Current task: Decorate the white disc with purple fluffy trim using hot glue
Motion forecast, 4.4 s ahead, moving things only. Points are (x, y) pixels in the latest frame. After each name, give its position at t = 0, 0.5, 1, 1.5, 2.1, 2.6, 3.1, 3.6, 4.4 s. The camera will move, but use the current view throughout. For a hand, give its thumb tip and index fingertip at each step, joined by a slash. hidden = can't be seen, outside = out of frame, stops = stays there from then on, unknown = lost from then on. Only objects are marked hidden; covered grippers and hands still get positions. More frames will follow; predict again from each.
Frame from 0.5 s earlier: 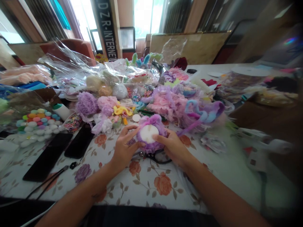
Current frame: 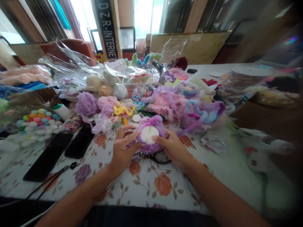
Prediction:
white disc with purple fluffy trim: (151, 134) (151, 134) (150, 135) (150, 133) (147, 137) (147, 140) (147, 139) (148, 139) (149, 133)
left hand: (143, 143)/(142, 131) (144, 143)/(141, 133) (146, 145)/(143, 127) (144, 143)/(141, 128) (145, 145)/(143, 128) (148, 155)/(144, 129) (149, 154)/(145, 129) (148, 150)/(144, 128) (147, 144)/(143, 126)

